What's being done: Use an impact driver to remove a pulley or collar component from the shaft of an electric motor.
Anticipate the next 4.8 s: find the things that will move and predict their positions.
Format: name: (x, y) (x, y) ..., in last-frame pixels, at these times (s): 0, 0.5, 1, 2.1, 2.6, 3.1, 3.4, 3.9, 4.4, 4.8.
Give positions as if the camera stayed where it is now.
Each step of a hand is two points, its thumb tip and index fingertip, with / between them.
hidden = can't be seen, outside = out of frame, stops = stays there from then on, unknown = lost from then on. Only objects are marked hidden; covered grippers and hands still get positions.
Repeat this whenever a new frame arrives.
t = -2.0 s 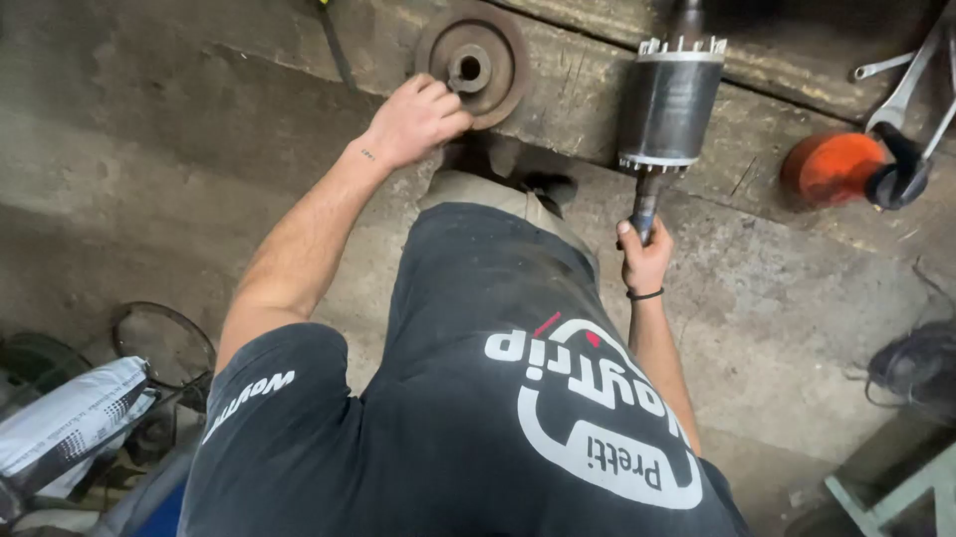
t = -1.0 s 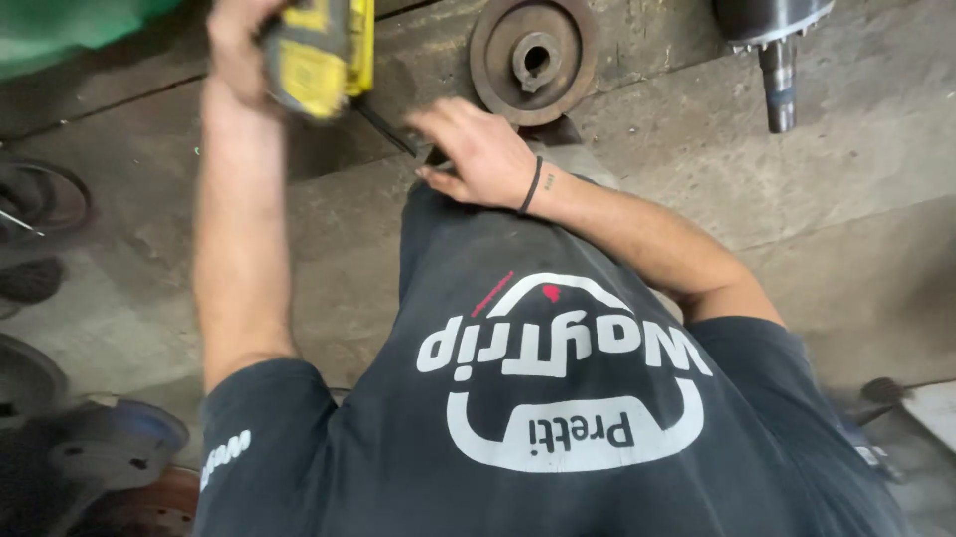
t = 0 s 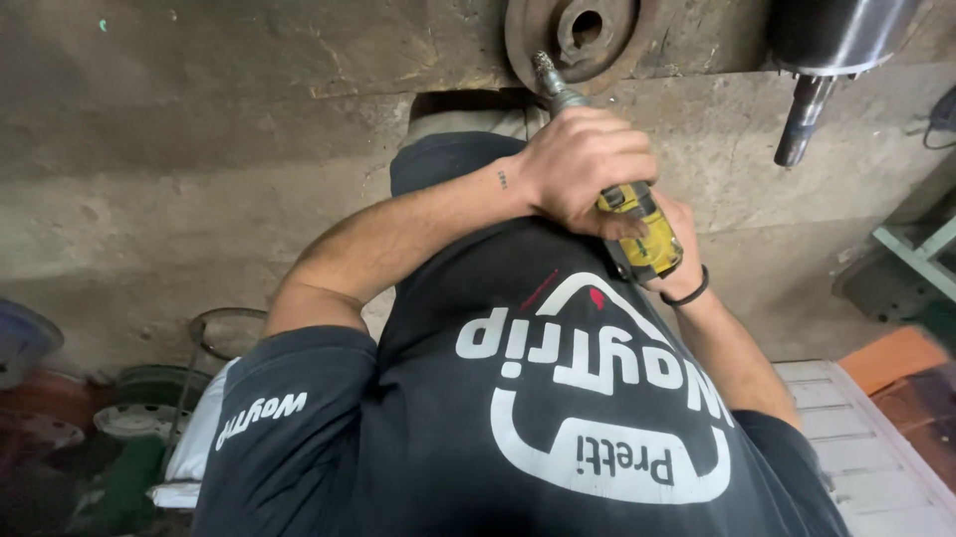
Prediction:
yellow and black cordless impact driver: (615, 197) (614, 156) (574, 154) (611, 175) (584, 167) (543, 151) (558, 146) (561, 168) (579, 160) (576, 141)
left hand: (646, 240)/(638, 179) (646, 173)/(633, 131) (593, 175)/(603, 134) (636, 167)/(624, 144) (599, 168)/(604, 147) (538, 149)/(574, 134) (565, 147)/(585, 130) (573, 163)/(594, 143) (595, 159)/(605, 138) (597, 142)/(607, 120)
right hand: (613, 243)/(618, 204) (608, 223)/(620, 199) (572, 202)/(587, 177) (580, 225)/(585, 189) (568, 223)/(582, 199) (532, 195)/(559, 161) (540, 196)/(556, 160) (550, 208)/(566, 174) (564, 204)/(577, 164) (538, 193)/(557, 158)

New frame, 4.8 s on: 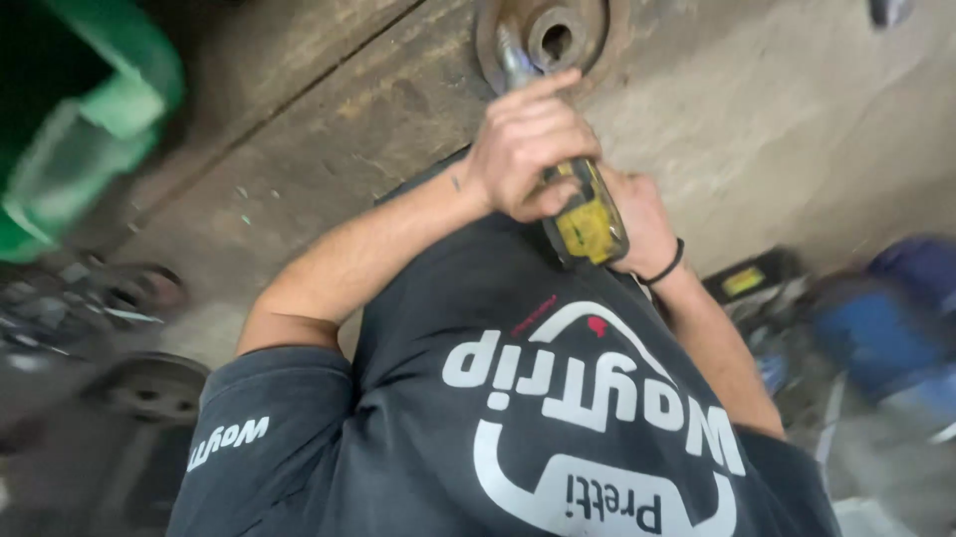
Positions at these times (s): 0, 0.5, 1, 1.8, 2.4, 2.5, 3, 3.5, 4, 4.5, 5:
yellow and black cordless impact driver: (571, 182) (508, 187) (494, 190) (461, 171) (491, 140) (494, 141) (518, 122) (537, 114) (652, 143) (784, 53) (802, 5)
left hand: (578, 189)/(588, 155) (515, 165)/(542, 148) (496, 164)/(524, 163) (449, 132)/(492, 146) (490, 101)/(524, 117) (485, 114)/(517, 128) (521, 69)/(550, 94) (535, 42)/(570, 68) (673, 88)/(682, 64) (790, 14)/outside outside
right hand: (570, 223)/(574, 185) (506, 215)/(525, 174) (484, 217)/(519, 183) (459, 201)/(495, 176) (485, 181)/(517, 156) (480, 185)/(517, 160) (519, 166)/(544, 143) (538, 178)/(567, 140) (626, 205)/(632, 189) (770, 123)/(752, 86) (789, 74)/(766, 38)

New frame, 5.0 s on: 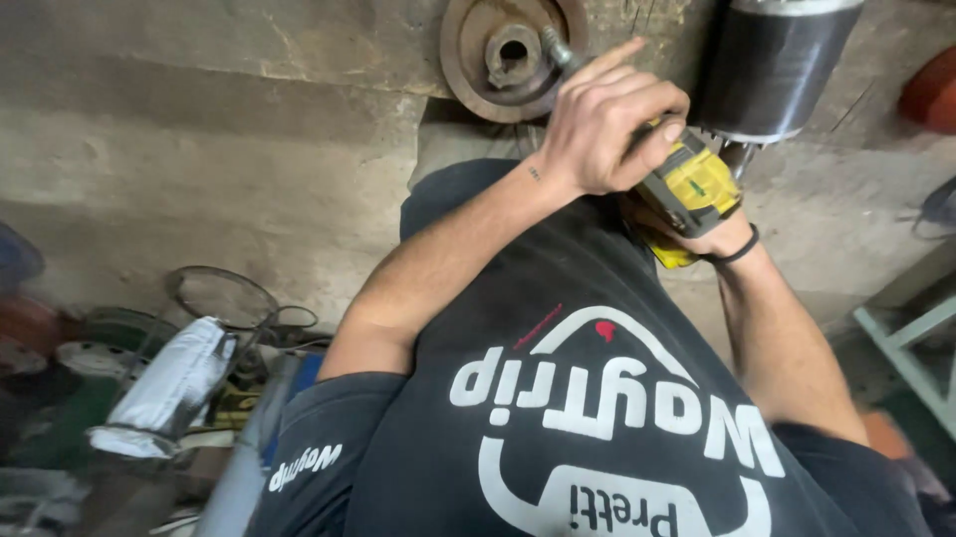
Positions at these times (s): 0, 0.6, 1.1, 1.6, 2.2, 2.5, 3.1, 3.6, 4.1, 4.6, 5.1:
yellow and black cordless impact driver: (666, 161) (627, 166) (636, 185) (640, 167) (645, 158) (580, 180) (516, 194) (525, 203) (510, 240) (520, 220) (556, 235)
left hand: (674, 126)/(674, 112) (624, 151)/(638, 125) (627, 164)/(640, 140) (630, 152)/(642, 130) (644, 137)/(640, 122) (584, 171)/(603, 152) (530, 166)/(552, 173) (537, 180)/(557, 179) (532, 218)/(547, 214) (535, 213)/(551, 205) (578, 216)/(587, 201)
right hand: (636, 211)/(638, 174) (621, 208)/(630, 180) (623, 220)/(626, 200) (624, 212)/(619, 191) (614, 208)/(617, 181) (564, 227)/(571, 218) (495, 220)/(520, 201) (486, 231)/(520, 206) (488, 254)/(509, 234) (491, 242)/(516, 222) (529, 254)/(547, 228)

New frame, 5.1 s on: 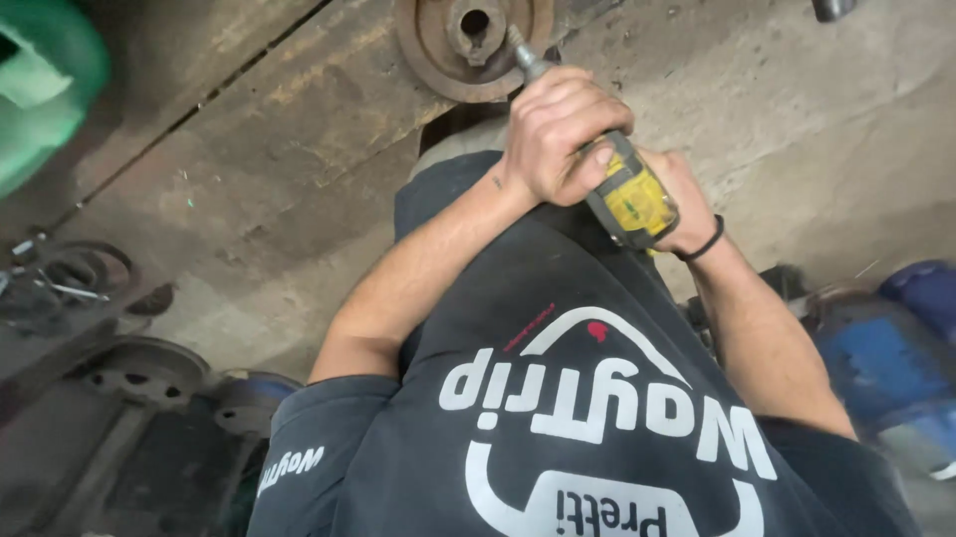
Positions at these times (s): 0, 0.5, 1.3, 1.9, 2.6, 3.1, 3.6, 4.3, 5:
yellow and black cordless impact driver: (612, 172) (652, 115) (680, 91) (641, 131) (602, 138) (587, 153) (596, 159) (585, 152) (499, 221)
left hand: (610, 142)/(618, 117) (651, 91)/(656, 62) (665, 61)/(666, 32) (612, 117)/(616, 89) (545, 119)/(550, 102) (534, 151)/(534, 127) (548, 154)/(546, 134) (529, 145)/(533, 127) (470, 218)/(478, 191)
right hand: (602, 205)/(606, 167) (644, 162)/(645, 121) (676, 149)/(676, 121) (646, 178)/(647, 162) (636, 187)/(612, 149) (631, 192)/(610, 163) (623, 190)/(606, 158) (606, 196)/(588, 164) (523, 244)/(524, 226)

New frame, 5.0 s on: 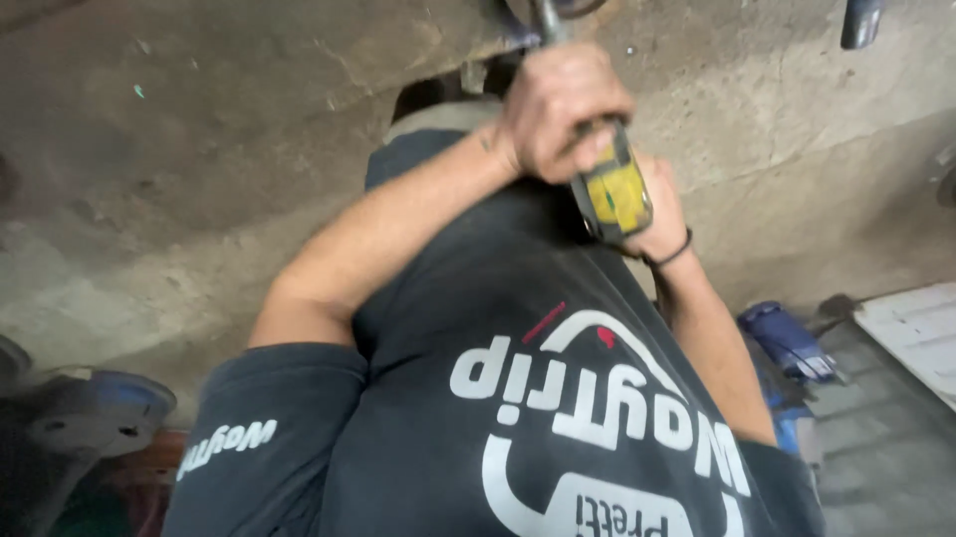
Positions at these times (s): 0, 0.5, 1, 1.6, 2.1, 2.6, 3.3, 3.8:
yellow and black cordless impact driver: (597, 161) (594, 161) (560, 146) (488, 50) (474, 32) (459, 71) (519, 143) (608, 158)
left hand: (610, 138)/(620, 111) (605, 140)/(613, 115) (585, 119)/(594, 111) outside/(535, 15) outside/(524, 14) (492, 23)/(509, 55) (559, 120)/(569, 127) (660, 129)/(664, 123)
right hand: (590, 199)/(597, 179) (574, 192)/(588, 168) (543, 171)/(568, 133) (464, 103)/(514, 51) (452, 85)/(502, 50) (466, 130)/(493, 107) (490, 180)/(528, 151) (572, 193)/(593, 162)

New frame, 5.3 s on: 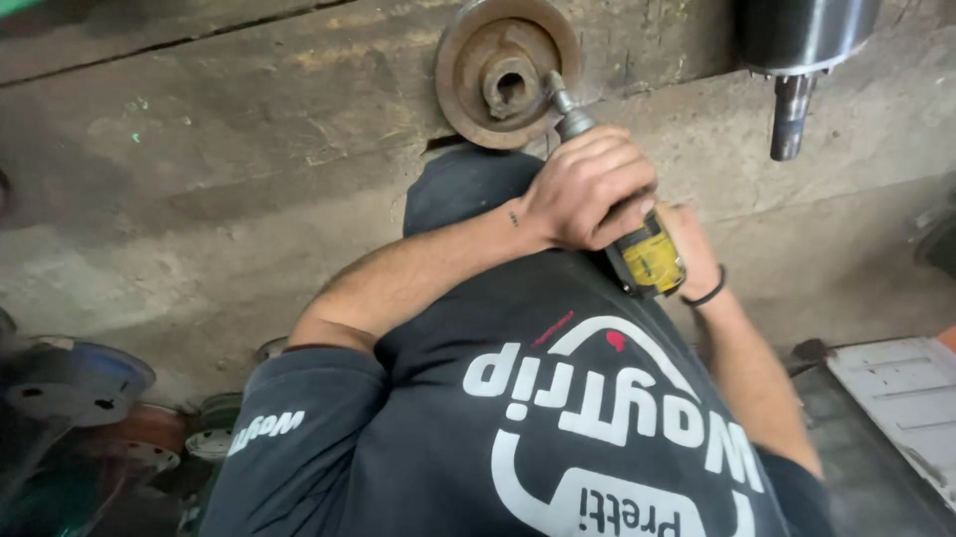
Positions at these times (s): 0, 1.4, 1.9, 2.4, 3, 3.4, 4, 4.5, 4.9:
yellow and black cordless impact driver: (627, 224) (559, 278) (546, 280) (468, 276) (415, 266) (420, 265) (384, 250) (368, 238) (353, 226)
left hand: (649, 203)/(641, 183) (577, 294)/(575, 277) (560, 299)/(562, 284) (482, 292)/(495, 280) (435, 286)/(453, 272) (433, 283)/(452, 274) (400, 272)/(424, 260) (386, 252)/(412, 240) (371, 241)/(398, 229)
right hand: (629, 238)/(635, 223) (553, 269)/(560, 257) (530, 266)/(538, 262) (455, 259)/(459, 255) (412, 252)/(423, 246) (408, 249)/(417, 247) (384, 242)/(401, 234) (360, 234)/(390, 219) (343, 225)/(380, 206)

